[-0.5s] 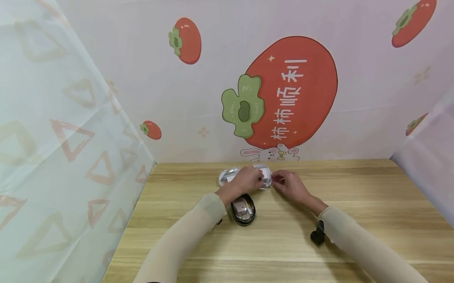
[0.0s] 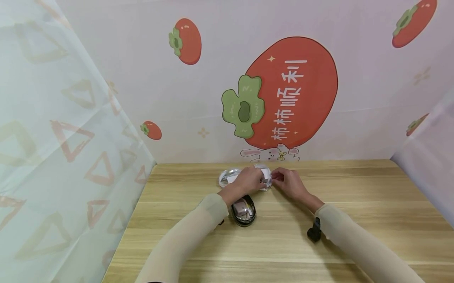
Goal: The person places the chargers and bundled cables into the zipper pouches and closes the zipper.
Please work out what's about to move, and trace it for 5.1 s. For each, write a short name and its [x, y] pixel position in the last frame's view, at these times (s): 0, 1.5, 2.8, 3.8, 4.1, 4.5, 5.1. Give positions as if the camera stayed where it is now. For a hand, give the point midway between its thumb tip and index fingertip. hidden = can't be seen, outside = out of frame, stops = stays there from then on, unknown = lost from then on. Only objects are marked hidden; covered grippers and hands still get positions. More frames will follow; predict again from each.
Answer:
right hand: [271, 179] [272, 179] [270, 185] [275, 174] [275, 174] [279, 179] [277, 188]

